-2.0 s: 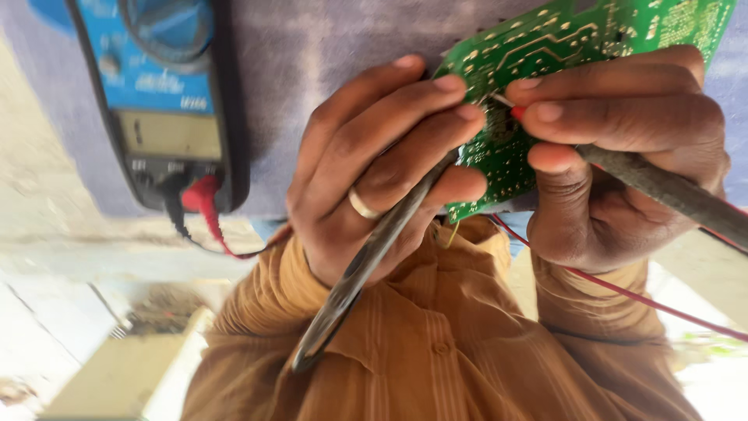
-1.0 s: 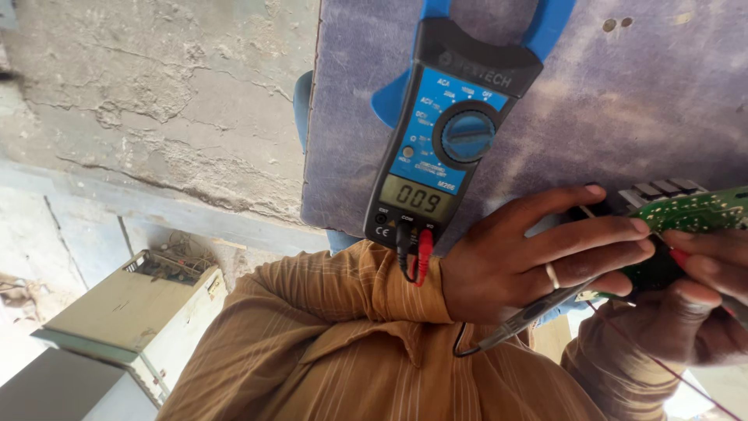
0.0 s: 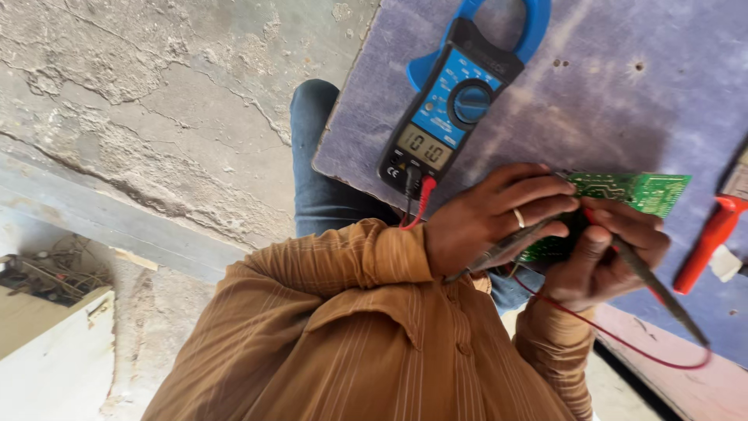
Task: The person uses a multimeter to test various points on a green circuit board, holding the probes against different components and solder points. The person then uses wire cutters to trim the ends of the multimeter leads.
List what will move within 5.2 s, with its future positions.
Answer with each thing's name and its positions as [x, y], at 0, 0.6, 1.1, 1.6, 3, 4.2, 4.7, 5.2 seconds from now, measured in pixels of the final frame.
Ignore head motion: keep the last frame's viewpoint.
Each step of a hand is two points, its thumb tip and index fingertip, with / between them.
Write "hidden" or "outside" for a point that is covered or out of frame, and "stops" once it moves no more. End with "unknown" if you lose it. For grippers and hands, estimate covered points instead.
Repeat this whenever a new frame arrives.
green circuit board: [608, 199] [613, 209] [625, 211] [625, 209] [622, 202] [606, 233] stops
black multimeter probe: [503, 248] [489, 233] [498, 244] [500, 250] [500, 250] [502, 248] [496, 254] [502, 252]
right hand: [597, 230]/[607, 218] [601, 237]/[610, 221] [608, 240]/[611, 228] [599, 235]/[605, 226] [595, 227]/[601, 223] unknown

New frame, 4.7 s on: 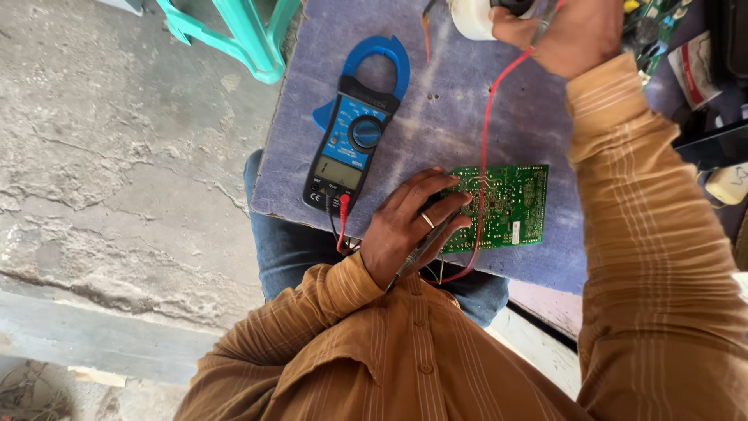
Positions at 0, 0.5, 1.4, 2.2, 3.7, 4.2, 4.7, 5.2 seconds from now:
green circuit board: [493, 208] [493, 208] [493, 208] [500, 208] [508, 213] [495, 210] [501, 213] [495, 209]
red multimeter probe: hidden hidden [650, 229] [575, 273] [651, 375] [544, 262] [583, 201] [544, 116]
black multimeter probe: [421, 248] [425, 245] [420, 247] [413, 239] [415, 240] [405, 237] [408, 244] [407, 253]
white round motor with shaft and wires: hidden hidden [520, 122] [520, 122] [520, 122] [520, 122] [520, 122] [521, 62]

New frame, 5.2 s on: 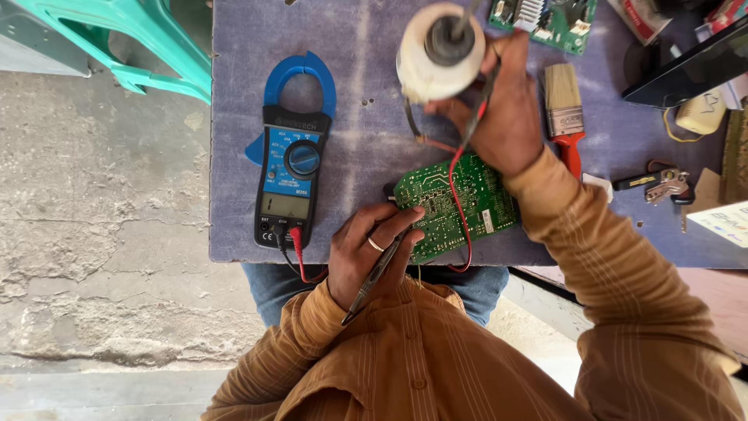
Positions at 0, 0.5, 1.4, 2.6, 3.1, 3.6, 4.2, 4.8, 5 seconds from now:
green circuit board: [456, 207] [456, 207] [454, 184] stops
red multimeter probe: [485, 96] [563, 156] [521, 246] [507, 224] [500, 228] [499, 229] [516, 205] [482, 119] [463, 122]
black multimeter probe: [376, 271] [377, 273] [365, 259] [362, 296] [369, 298] [372, 294] [371, 285] stops
left hand: [418, 234]/[417, 212] [418, 234]/[417, 213] [409, 222]/[400, 204] [402, 248]/[399, 242] [407, 245]/[401, 240] [407, 238]/[399, 239] [405, 233]/[393, 232] stops
right hand: [425, 107]/[488, 66] [489, 157]/[547, 132] [462, 238]/[515, 214] [446, 231]/[444, 220] [441, 234]/[441, 222] [441, 235]/[442, 221] [477, 213]/[468, 206] [511, 113]/[491, 123] [507, 116]/[482, 121]

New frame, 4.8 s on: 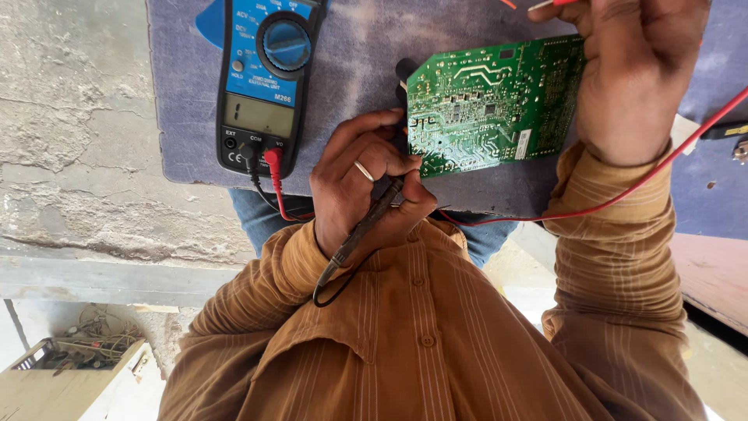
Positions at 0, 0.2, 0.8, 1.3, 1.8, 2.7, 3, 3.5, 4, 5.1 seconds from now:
red multimeter probe: [561, 3] [534, 4] [549, 6] [543, 8] [523, 9] [556, 216] [547, 219] [522, 199] [511, 204] [510, 205]
black multimeter probe: [365, 226] [363, 226] [363, 225] [364, 226] [365, 223] [363, 223] [365, 224] [360, 222] [367, 201] [363, 197]
left hand: [412, 169]/[404, 163] [415, 167]/[405, 163] [416, 166]/[406, 164] [415, 168]/[407, 164] [413, 170]/[406, 163] [413, 168]/[406, 157] [415, 169]/[406, 157] [412, 168]/[407, 155] [419, 148]/[401, 117] [406, 143]/[399, 117]
right hand: outside/[574, 12] outside/[564, 5] [599, 3]/[557, 7] [598, 8]/[558, 9] [597, 15]/[566, 13] [518, 186]/[520, 153] [513, 191]/[536, 166] [484, 165]/[504, 154] [467, 170]/[489, 158] [462, 171]/[480, 157]

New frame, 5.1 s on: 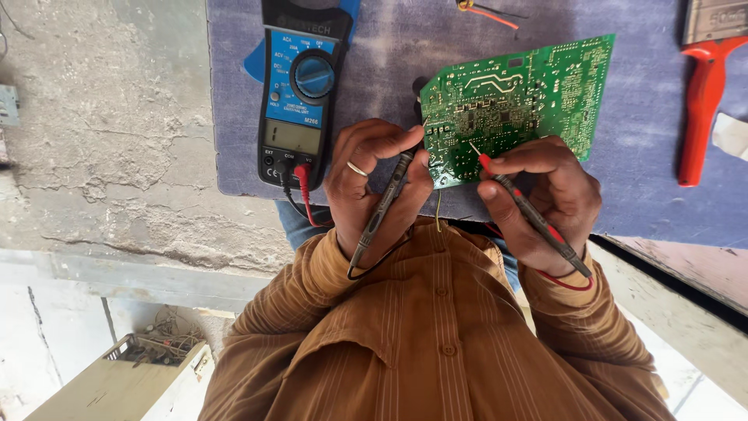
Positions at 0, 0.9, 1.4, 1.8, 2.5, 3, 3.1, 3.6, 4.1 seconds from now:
red multimeter probe: [534, 216] [525, 167] [522, 166] [524, 166] [520, 166] [521, 160] [520, 161] [521, 161] [514, 163]
right hand: [485, 183]/[501, 168] [449, 130]/[468, 106] [453, 124]/[469, 103] [457, 124]/[470, 104] [457, 125]/[475, 109] [457, 119]/[476, 106] [457, 118]/[476, 104] [460, 117]/[476, 104] [465, 117]/[473, 97]

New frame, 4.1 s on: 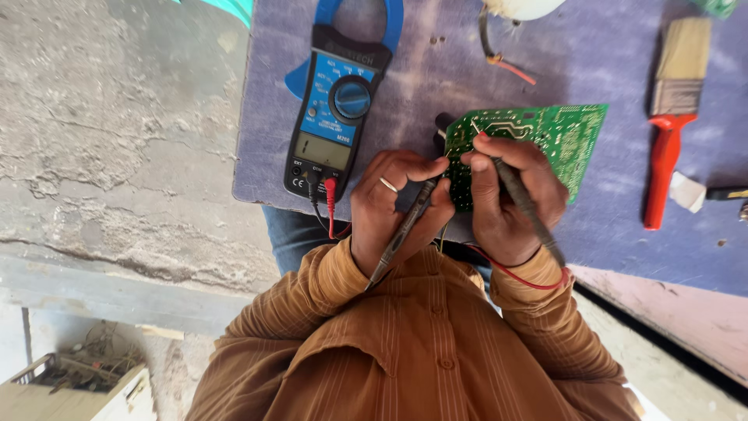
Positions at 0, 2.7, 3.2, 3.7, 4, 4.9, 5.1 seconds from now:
red multimeter probe: [521, 199] [638, 164] [638, 164] [638, 164] [638, 164] hidden hidden
black multimeter probe: [404, 229] [477, 270] stops
white round motor with shaft and wires: [524, 7] [524, 7] [524, 7] [524, 7] [524, 7] outside outside
green-handled wire cutters: hidden hidden hidden [592, 217] [653, 233] [671, 140] [645, 132]
right hand: [481, 155]/[490, 140] [486, 268]/[496, 265] [560, 283]/[674, 264] [553, 216]/[556, 208] [630, 256]/[637, 203] [647, 173]/[718, 106] [626, 161]/[685, 96]

